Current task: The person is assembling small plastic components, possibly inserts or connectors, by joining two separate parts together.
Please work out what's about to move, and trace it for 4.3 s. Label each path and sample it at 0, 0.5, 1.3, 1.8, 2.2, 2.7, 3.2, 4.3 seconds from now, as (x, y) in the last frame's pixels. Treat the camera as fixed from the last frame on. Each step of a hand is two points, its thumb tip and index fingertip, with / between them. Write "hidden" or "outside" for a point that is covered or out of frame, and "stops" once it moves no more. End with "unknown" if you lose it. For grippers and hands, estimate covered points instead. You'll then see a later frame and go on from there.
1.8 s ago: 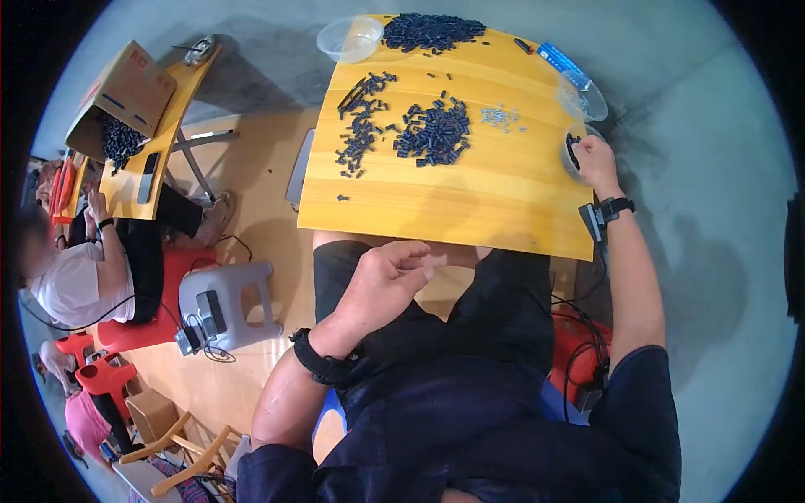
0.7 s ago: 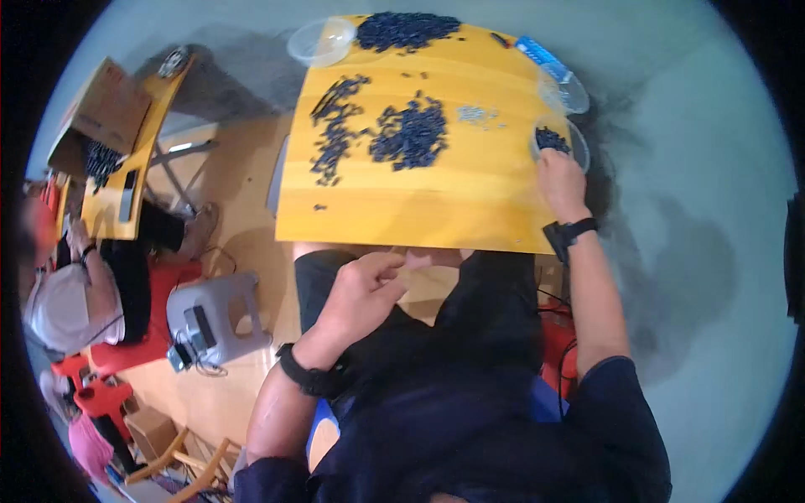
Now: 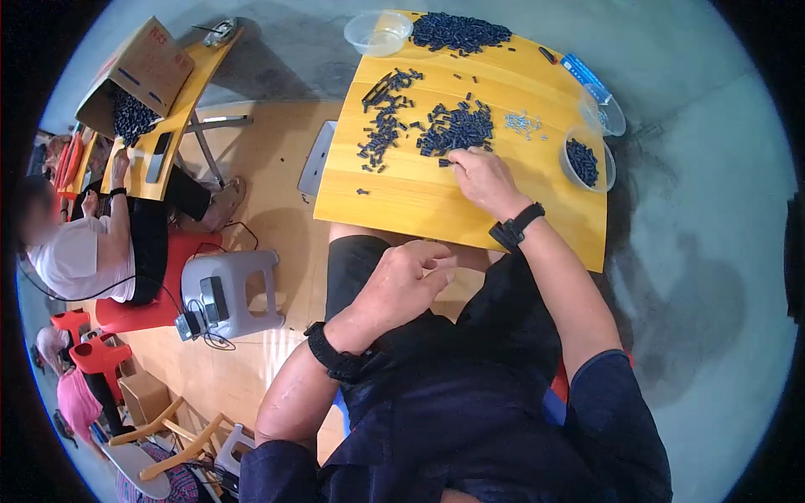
small black plastic sleeve: (444, 163) (440, 159) (445, 241) (454, 247) (454, 250) (453, 241) (425, 235) (440, 259)
left hand: (451, 274)/(446, 251) (446, 273)/(442, 250) (438, 245)/(446, 241) (441, 246)/(460, 246) (443, 247)/(464, 248) (445, 242)/(456, 245) (424, 240)/(433, 241) (440, 266)/(442, 265)
right hand: (460, 164)/(459, 162) (451, 163)/(453, 163) (455, 242)/(456, 238) (462, 257)/(459, 244) (461, 257)/(460, 247) (456, 249)/(453, 252) (449, 236)/(447, 236) (525, 153)/(523, 148)

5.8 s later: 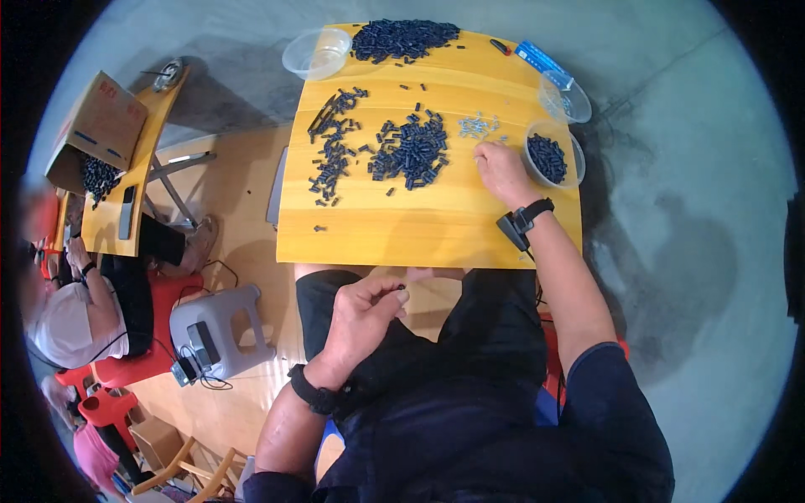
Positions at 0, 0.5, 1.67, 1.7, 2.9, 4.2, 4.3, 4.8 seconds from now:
small black plastic sleeve: (401, 288) (399, 275) (419, 296) (418, 296) (411, 292) (404, 282) (402, 279) (397, 276)
tiny silver metal insert: hidden (443, 204) hidden hidden (414, 289) (405, 280) (403, 277) (398, 275)
left hand: (403, 295)/(406, 291) (400, 284)/(402, 274) (420, 303)/(424, 294) (420, 303)/(424, 294) (412, 297)/(419, 290) (401, 294)/(408, 281) (400, 290)/(404, 280) (396, 287)/(403, 276)
right hand: (481, 157)/(479, 155) (452, 203)/(447, 203) (435, 309)/(426, 304) (434, 308)/(426, 304) (427, 293)/(422, 284) (392, 193)/(396, 188) (394, 194)/(397, 188) (425, 239)/(417, 250)

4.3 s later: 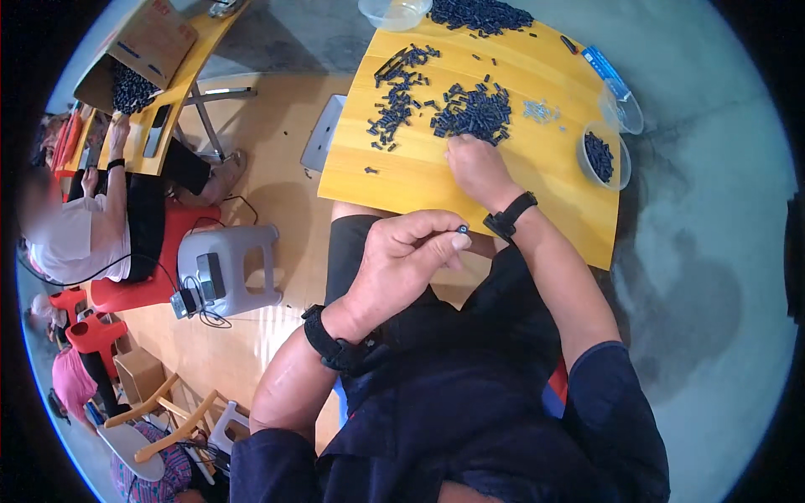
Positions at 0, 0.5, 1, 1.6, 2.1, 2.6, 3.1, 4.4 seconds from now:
small black plastic sleeve: (463, 229) (460, 225) (465, 231) (462, 231) (464, 235) (463, 238) (465, 243) (474, 247)
small black plastic plug: hidden (483, 206) (475, 228) (469, 230) (476, 224) (471, 234) (472, 239) (478, 245)
left hand: (459, 240)/(465, 231) (458, 235)/(466, 226) (461, 240)/(470, 234) (460, 239)/(468, 235) (461, 244)/(470, 237) (461, 247)/(469, 241) (465, 250)/(472, 247) (475, 256)/(484, 251)
right hand: (450, 155)/(454, 150) (501, 192)/(489, 201) (491, 215)/(481, 227) (484, 219)/(472, 227) (493, 212)/(477, 220) (487, 222)/(473, 232) (484, 226)/(477, 240) (491, 237)/(485, 241)

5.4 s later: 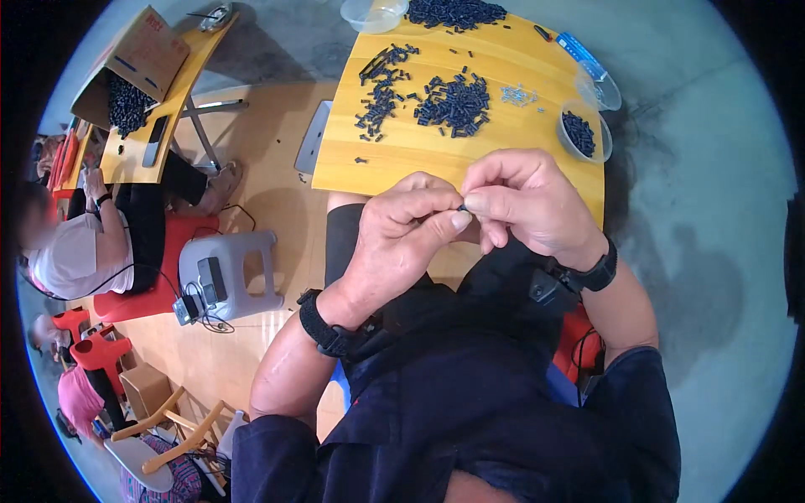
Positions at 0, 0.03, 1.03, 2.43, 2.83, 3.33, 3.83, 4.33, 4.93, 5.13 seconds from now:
small black plastic sleeve: (462, 209) (461, 208) (468, 214) hidden (472, 248) (465, 233) hidden hidden hidden (475, 219)
small black plastic plug: (464, 206) (464, 206) (470, 208) hidden (475, 245) (468, 228) hidden hidden hidden (478, 217)
left hand: (462, 221)/(468, 215) (462, 221)/(468, 215) (464, 226)/(473, 220) (474, 254)/(490, 240) (476, 254)/(492, 238) (461, 241)/(476, 235) (457, 243)/(476, 231) (456, 238)/(469, 233) (455, 228)/(465, 230) (459, 237)/(468, 216)
right hand: (477, 190)/(469, 197) (475, 192)/(467, 199) (477, 176)/(473, 249) (456, 224)/(487, 269) (459, 219)/(485, 265) (469, 200)/(471, 257) (456, 210)/(467, 263) (457, 204)/(466, 264) (470, 199)/(457, 251) (482, 201)/(476, 240)

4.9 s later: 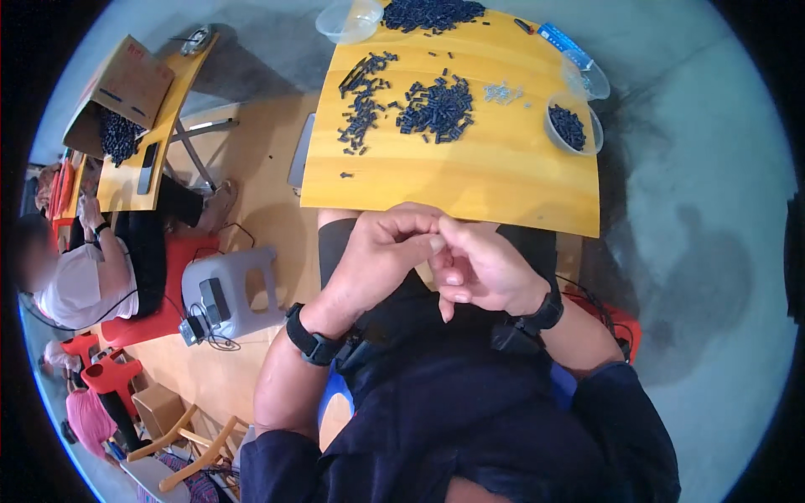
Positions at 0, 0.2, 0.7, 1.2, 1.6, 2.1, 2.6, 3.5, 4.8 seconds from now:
small black plastic sleeve: hidden (460, 228) (551, 109) hidden hidden hidden hidden hidden hidden
small black plastic plug: hidden (462, 225) (554, 107) hidden hidden hidden hidden hidden hidden
small black plastic sleeve: hidden hidden hidden hidden hidden (440, 146) (451, 142) (420, 206) (429, 233)
left hand: (438, 240)/(449, 241) (444, 248)/(453, 225) (436, 243)/(436, 227) (429, 241)/(428, 222) (426, 239)/(422, 220) (427, 237)/(422, 223) (415, 227)/(411, 213) (425, 217)/(424, 199) (428, 237)/(429, 231)
right hand: (451, 210)/(442, 263) (466, 209)/(463, 249) (554, 112)/(563, 121) (449, 141)/(450, 139) (447, 146)/(452, 147) (444, 148)/(447, 146) (454, 146)/(451, 147) (435, 206)/(423, 208) (502, 121)/(500, 121)

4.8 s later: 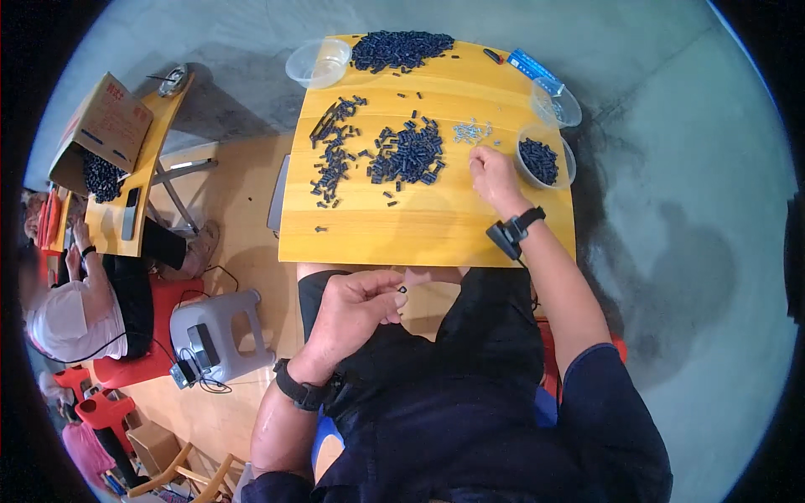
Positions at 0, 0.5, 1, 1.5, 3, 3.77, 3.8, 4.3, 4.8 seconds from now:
small black plastic sleeve: (402, 289) (398, 288) (399, 288) (404, 291) (397, 272) (404, 280) stops
tiny silver metal insert: hidden hidden hidden hidden (443, 213) (411, 277) stops
left hand: (401, 294)/(403, 286) (399, 295)/(402, 289) (398, 294)/(401, 289) (402, 299)/(403, 294) (394, 284)/(399, 269) (403, 290)/(410, 277) (404, 290)/(411, 277) (405, 288)/(412, 277) (408, 287)/(414, 285)
right hand: (473, 161)/(471, 161) (469, 143)/(471, 145) (473, 165)/(474, 161) (458, 181)/(458, 173) (450, 210)/(445, 209) (423, 270)/(410, 273) (423, 270)/(409, 275) (415, 277)/(408, 275) (422, 286)/(415, 281)

